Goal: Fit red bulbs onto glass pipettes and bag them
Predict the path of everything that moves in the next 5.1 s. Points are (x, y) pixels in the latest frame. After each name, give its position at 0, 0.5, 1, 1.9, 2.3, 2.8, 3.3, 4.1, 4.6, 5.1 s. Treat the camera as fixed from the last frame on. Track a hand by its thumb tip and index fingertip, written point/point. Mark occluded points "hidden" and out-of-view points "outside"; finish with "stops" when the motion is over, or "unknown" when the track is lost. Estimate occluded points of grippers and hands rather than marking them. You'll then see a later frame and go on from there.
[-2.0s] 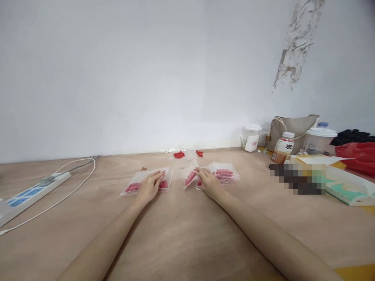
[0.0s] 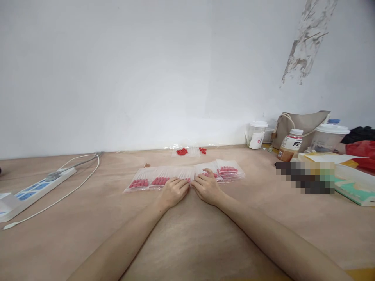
clear bag of red-bulb pipettes: (185, 175) (186, 175) (188, 175) (211, 168) stops
clear bag of red-bulb pipettes: (161, 176) (161, 176) (161, 176) (163, 177) (180, 181) (181, 180) (182, 179) (181, 179) (183, 176) (184, 175)
left hand: (189, 186)/(190, 186) (182, 185)/(184, 186) (177, 183)/(179, 184) (167, 184)/(166, 180) (183, 194)/(182, 182) (182, 193)/(182, 181) (176, 188)/(177, 190) (187, 189)/(187, 190) (177, 186)/(179, 186) (173, 185)/(173, 186)
right hand: (194, 184)/(193, 186) (198, 182)/(194, 184) (205, 179)/(199, 180) (219, 170)/(215, 168) (210, 185)/(206, 179) (194, 185)/(193, 186) (196, 183)/(197, 186) (192, 186)/(192, 189) (196, 183)/(193, 185) (200, 179)/(196, 182)

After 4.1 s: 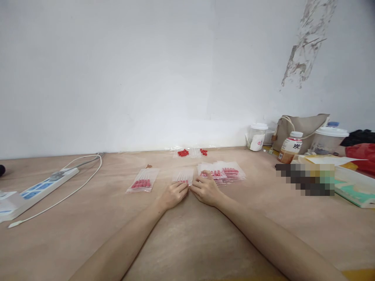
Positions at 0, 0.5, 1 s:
left hand: (188, 189)/(188, 191) (178, 187)/(180, 186) (175, 186)/(174, 187)
right hand: (193, 187)/(193, 190) (198, 184)/(194, 186) (201, 180)/(198, 183)

